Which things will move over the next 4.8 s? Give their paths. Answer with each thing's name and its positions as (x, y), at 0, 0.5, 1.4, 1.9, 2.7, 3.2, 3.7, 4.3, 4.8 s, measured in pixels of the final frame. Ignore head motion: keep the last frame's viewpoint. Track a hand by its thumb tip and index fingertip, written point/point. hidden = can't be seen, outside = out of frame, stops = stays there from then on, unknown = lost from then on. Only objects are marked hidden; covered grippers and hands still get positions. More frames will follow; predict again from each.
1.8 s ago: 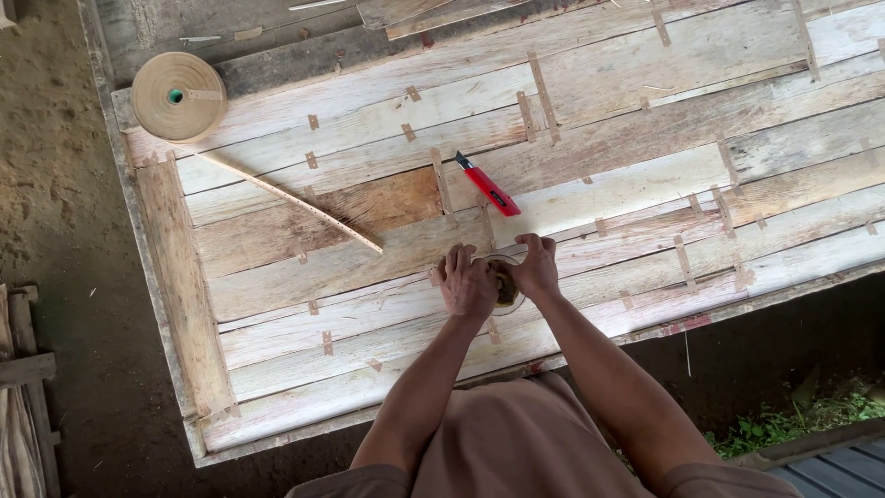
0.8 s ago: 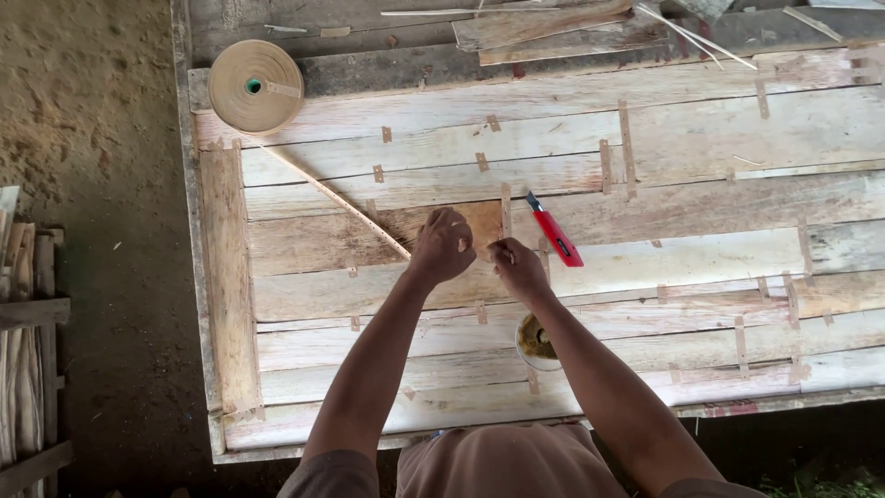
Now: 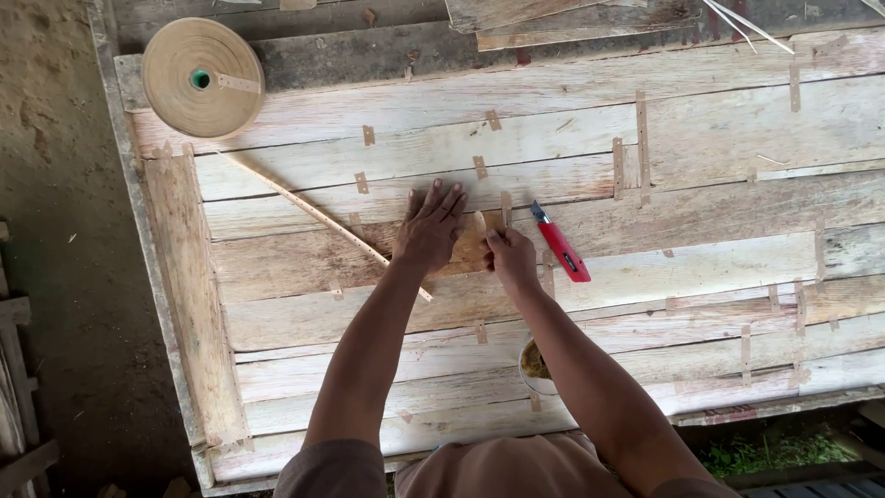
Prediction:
short piece of brown tape: (480, 223) (471, 221) hidden hidden hidden (464, 206) stops
left hand: (460, 226)/(467, 194) (454, 235)/(472, 197) (469, 266)/(475, 224) (461, 259)/(469, 240) (464, 260)/(473, 240) (435, 234)/(455, 203) (421, 222)/(427, 190) (428, 228)/(434, 190) (434, 235)/(436, 208)
right hand: (487, 231)/(484, 236) (476, 220)/(470, 225) (487, 178)/(488, 176) (415, 183)/(414, 150) (413, 202)/(408, 149) (516, 130)/(490, 102) (419, 211)/(415, 149) (444, 165)/(431, 137) (541, 218)/(558, 192)

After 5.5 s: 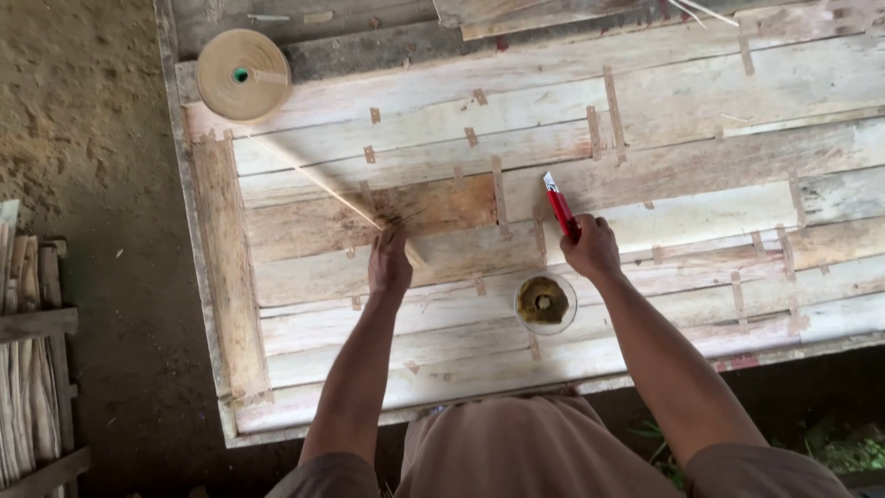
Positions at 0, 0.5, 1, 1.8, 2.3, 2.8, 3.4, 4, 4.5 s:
red utility knife: (563, 213) (597, 253) (532, 267) (556, 235) (512, 223) (475, 229) (488, 219) (526, 217) (518, 224)
roll of brown paper tape: (242, 75) (249, 98) (259, 120) (273, 126) (302, 125) stops
left hand: (397, 253)/(406, 240) (434, 277)/(435, 278) (457, 302)/(455, 294) (417, 247)/(418, 246) (488, 248)/(485, 250) (476, 243)/(474, 250) (461, 232)/(462, 236) (456, 254)/(441, 211) (469, 255)/(466, 253)
right hand: (565, 239)/(575, 222) (571, 264)/(581, 265) (512, 281)/(520, 269) (539, 251)/(548, 247) (499, 240)/(505, 223) (484, 246)/(492, 238) (475, 228)/(479, 230) (491, 225)/(498, 217) (476, 235)/(486, 224)

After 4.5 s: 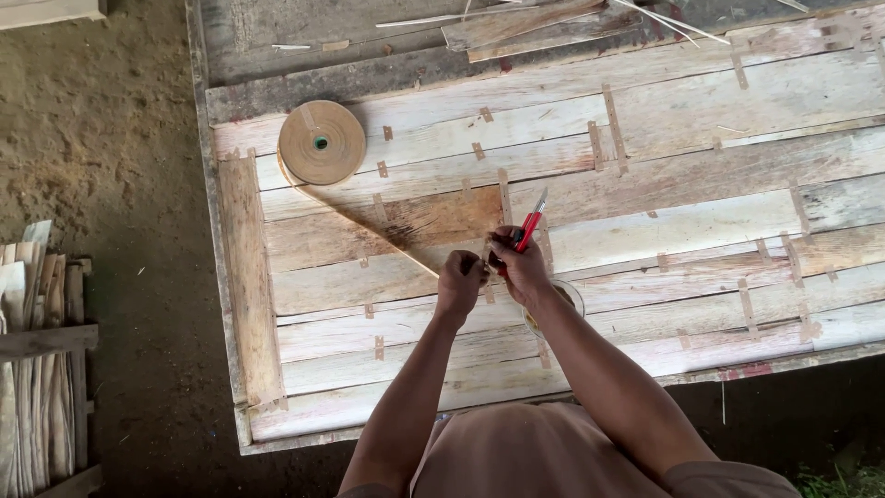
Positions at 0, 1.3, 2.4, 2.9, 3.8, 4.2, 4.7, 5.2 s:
red utility knife: (527, 231) (466, 274) stops
clear plastic cup with brown sponge: (556, 307) (556, 307) (682, 292) (751, 302) (865, 274) (877, 264) outside (850, 228)
long strip of brown tape: hidden (533, 370) (723, 363) (769, 359) outside outside outside outside
left hand: (480, 261)/(478, 259) (510, 282)/(504, 287) (669, 306)/(646, 285) (739, 315)/(713, 297) (855, 282)/(827, 266) (870, 273)/(838, 259) outside/(856, 238) (855, 251)/(824, 253)
right hand: (487, 242)/(496, 231) (513, 301)/(516, 306) (743, 312)/(739, 319) (796, 317)/(794, 322) outside outside outside outside

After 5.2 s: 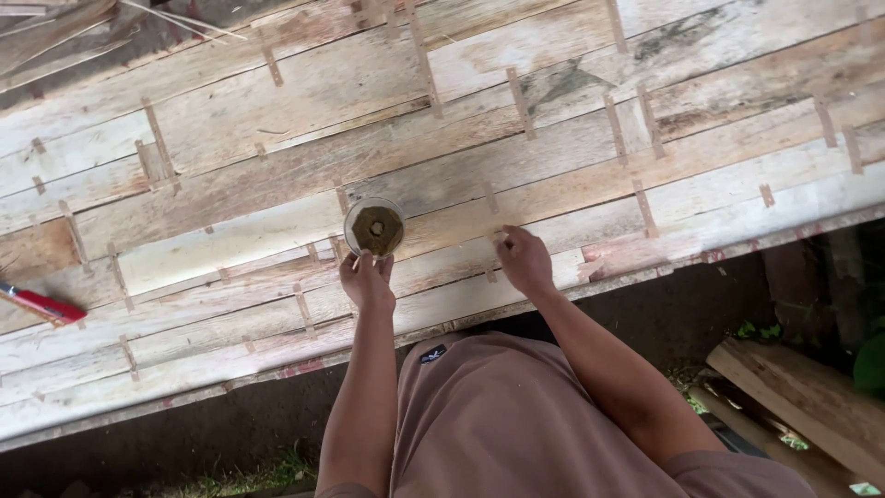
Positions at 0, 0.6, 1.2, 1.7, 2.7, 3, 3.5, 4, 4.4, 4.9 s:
clear plastic cup with brown sponge: (375, 228) (349, 212) (381, 203) (406, 206) stops
long strip of brown tape: (501, 242) (548, 291) (537, 286) (431, 222) (426, 200) (434, 208) (451, 210) (525, 305) (518, 245) (520, 242)
left hand: (365, 254)/(355, 255) (335, 233)/(327, 233) (370, 225)/(357, 220) (371, 232)/(358, 210) (435, 241)/(421, 200) (430, 237)/(422, 198) (440, 247)/(424, 201) (481, 279)/(492, 243) (492, 274)/(511, 235) (502, 279)/(516, 230)
right hand: (498, 242)/(502, 233) (479, 264)/(483, 261) (490, 257)/(501, 259) (429, 221)/(440, 230) (431, 209)/(437, 209) (442, 208)/(448, 215) (454, 212)/(461, 215) (520, 240)/(523, 252) stops

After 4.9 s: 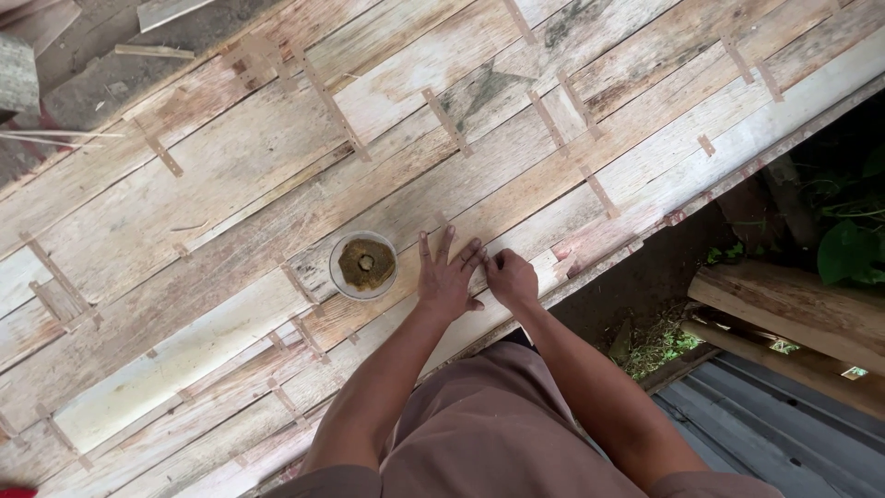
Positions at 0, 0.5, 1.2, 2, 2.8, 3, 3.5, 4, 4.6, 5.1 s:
long strip of brown tape: (488, 260) (526, 316) (488, 252) (482, 248) (481, 249) (483, 244) (474, 240) (483, 245) (424, 273) (412, 282)
left hand: (482, 305)/(480, 250) (474, 315)/(482, 250) (483, 319)/(484, 260) (486, 315)/(485, 258) (479, 318)/(480, 264) (481, 318)/(479, 264) (481, 316)/(480, 265) (487, 302)/(483, 263) (423, 274)/(416, 262) (410, 284)/(401, 274)
right hand: (484, 259)/(492, 266) (487, 258)/(495, 265) (484, 254)/(503, 230) (474, 240)/(505, 218) (476, 252)/(496, 226) (477, 252)/(496, 225) (469, 243)/(496, 220) (479, 251)/(501, 226) (436, 275)/(431, 269) (427, 289)/(424, 278)

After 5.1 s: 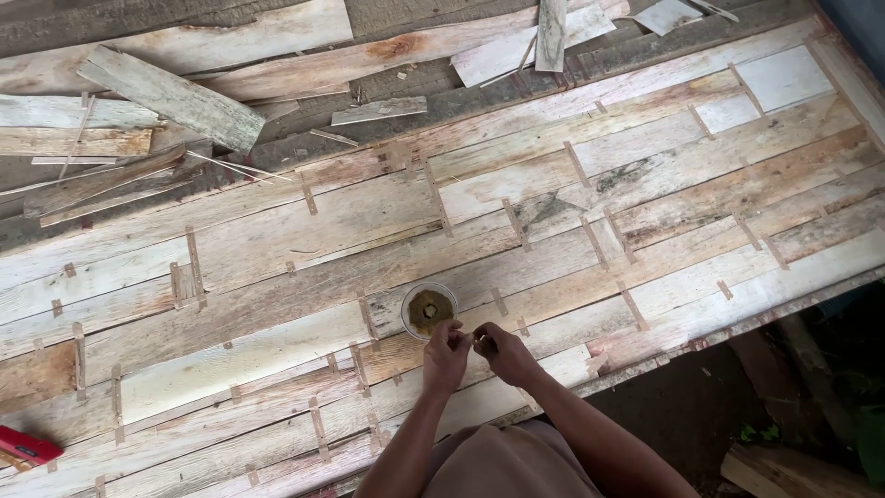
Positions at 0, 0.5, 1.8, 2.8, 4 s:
clear plastic cup with brown sponge: (430, 310) (430, 310) (473, 315) (627, 265) (662, 261)
long strip of brown tape: (467, 338) (467, 337) (488, 325) (661, 265) (662, 270)
left hand: (467, 336)/(461, 327) (455, 329)/(455, 328) (460, 336)/(448, 331) (620, 283)/(608, 284) (659, 253)/(618, 247)
right hand: (478, 348)/(476, 339) (467, 352)/(470, 322) (497, 335)/(501, 321) (670, 267)/(661, 268) (675, 275)/(674, 283)

